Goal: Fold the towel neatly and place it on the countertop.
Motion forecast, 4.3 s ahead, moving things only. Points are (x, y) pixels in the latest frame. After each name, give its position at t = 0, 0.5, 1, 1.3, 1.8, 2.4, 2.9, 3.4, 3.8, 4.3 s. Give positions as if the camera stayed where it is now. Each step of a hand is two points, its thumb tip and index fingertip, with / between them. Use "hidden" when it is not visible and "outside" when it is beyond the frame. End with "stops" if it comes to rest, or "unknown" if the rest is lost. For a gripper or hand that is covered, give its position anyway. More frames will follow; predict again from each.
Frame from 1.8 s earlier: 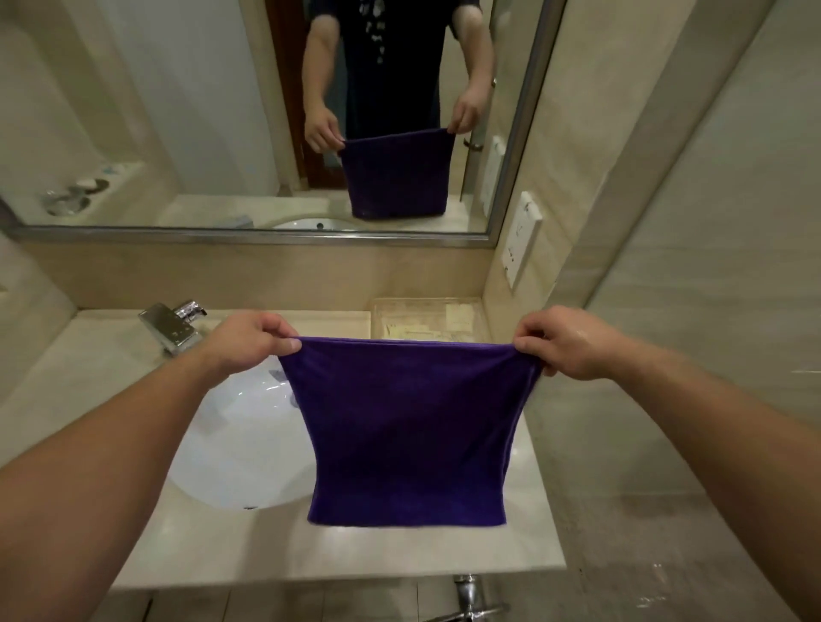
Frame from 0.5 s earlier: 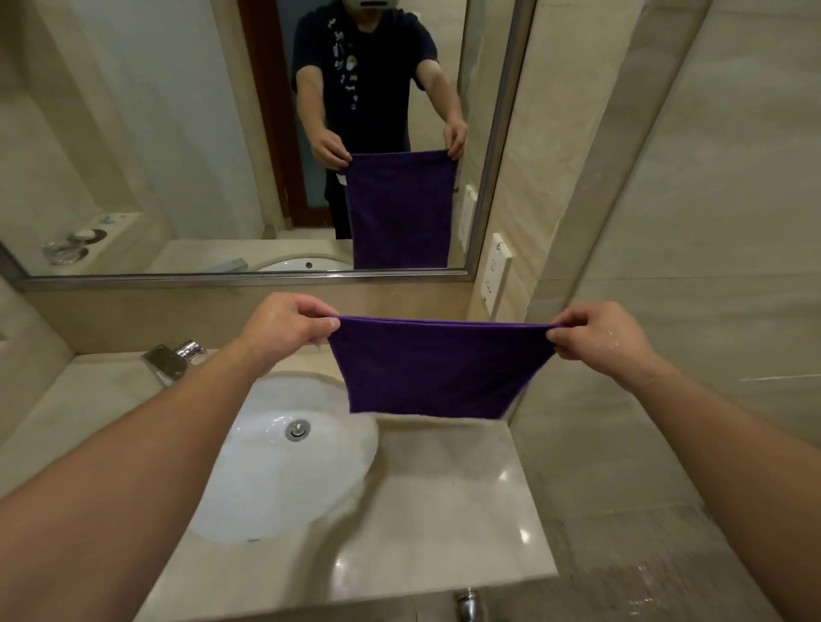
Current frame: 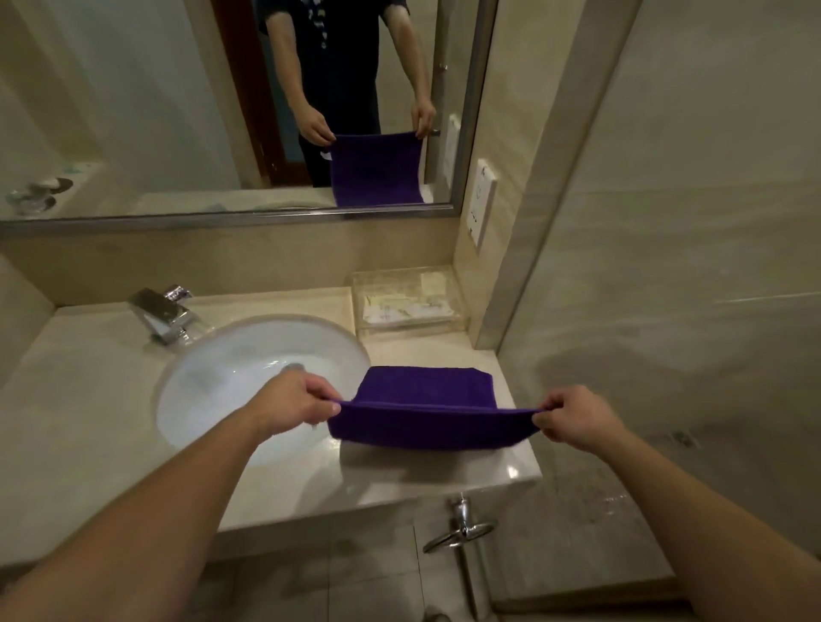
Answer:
purple towel: (430, 410) (420, 442) (417, 429) (417, 423) (418, 427) (419, 426) (419, 420) (419, 415) (420, 415) (420, 398)
left hand: (332, 411)/(341, 410) (319, 458)/(323, 462) (325, 398)/(337, 399) (326, 388)/(337, 390) (344, 385)/(353, 386) (351, 387)/(355, 388) (350, 385)/(358, 385) (350, 381)/(358, 379) (349, 376)/(357, 369) (336, 391)/(344, 391)
right hand: (538, 422)/(537, 425) (539, 471)/(538, 476) (521, 421)/(514, 423) (503, 398)/(496, 399) (496, 389)/(490, 393) (488, 385)/(482, 386) (484, 377)/(479, 375) (487, 386)/(480, 371) (495, 380)/(479, 373) (476, 340)/(468, 341)

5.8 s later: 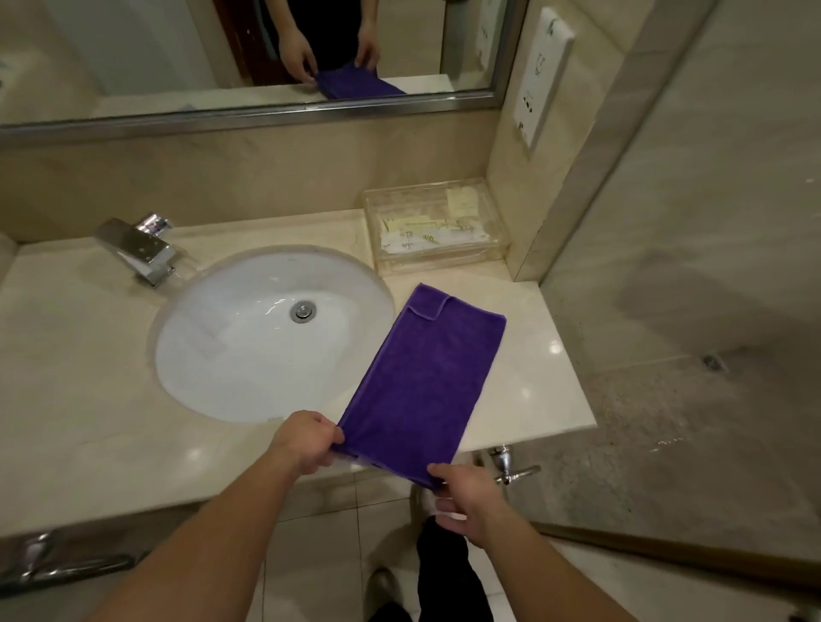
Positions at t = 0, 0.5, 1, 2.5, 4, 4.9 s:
purple towel: (421, 383) (427, 399) (442, 406) (441, 389) (448, 417) (453, 398)
left hand: (336, 438)/(335, 443) (357, 465)/(355, 454) (385, 498)/(399, 482) (384, 387)/(378, 404) (399, 510)/(386, 490) (400, 447)/(407, 439)
right hand: (428, 472)/(432, 480) (471, 475)/(479, 475) (509, 455)/(501, 461) (503, 477)/(514, 477) (514, 487)/(512, 483) (517, 448)/(516, 438)

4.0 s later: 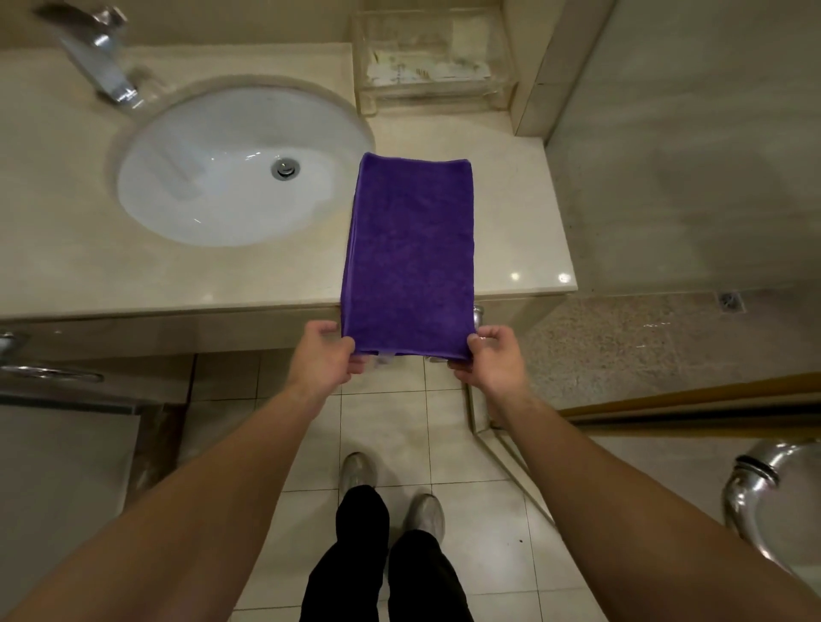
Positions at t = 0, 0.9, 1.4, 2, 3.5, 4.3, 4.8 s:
purple towel: (412, 257) (407, 203) (397, 190) (413, 196) (413, 212) outside (434, 15)
left hand: (349, 341)/(340, 326) (343, 252)/(351, 243) (335, 182)/(341, 188) (365, 155)/(361, 156) (381, 172)/(380, 159) outside (383, 56)/(390, 50)
right hand: (473, 336)/(472, 332) (471, 264)/(472, 254) (480, 175)/(474, 197) (473, 150)/(470, 162) (450, 186)/(455, 177) outside (480, 51)/(475, 39)

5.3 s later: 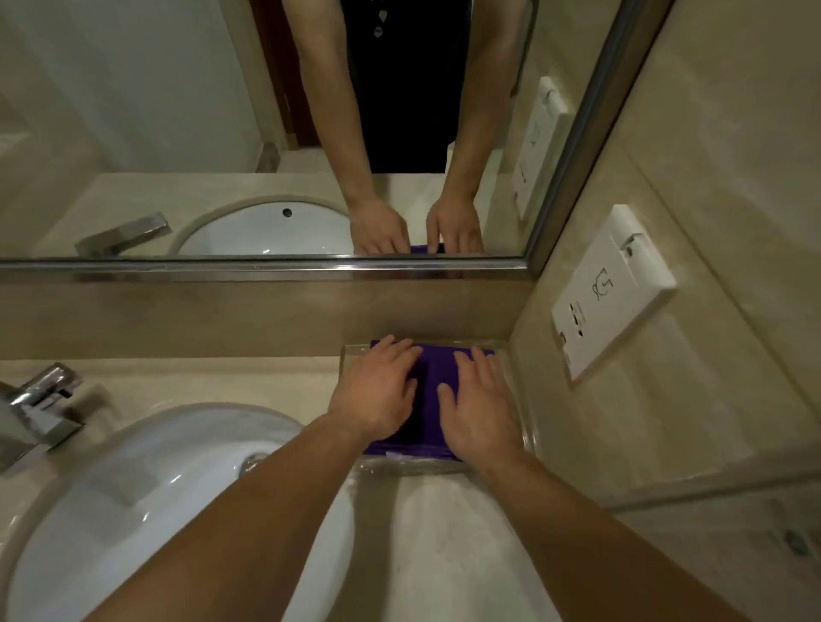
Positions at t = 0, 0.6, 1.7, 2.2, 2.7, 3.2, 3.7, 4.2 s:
left hand: (415, 375)/(420, 340) (429, 375)/(416, 338) (418, 398)/(393, 350) (423, 418)/(401, 367) (432, 377)/(429, 339) (427, 379)/(412, 338) (427, 386)/(410, 340) (430, 407)/(418, 359)
right hand: (445, 380)/(460, 345) (441, 365)/(441, 341) (445, 394)/(475, 358) (434, 415)/(459, 373) (438, 374)/(441, 338) (443, 372)/(460, 340) (438, 380)/(459, 343) (440, 390)/(464, 354)

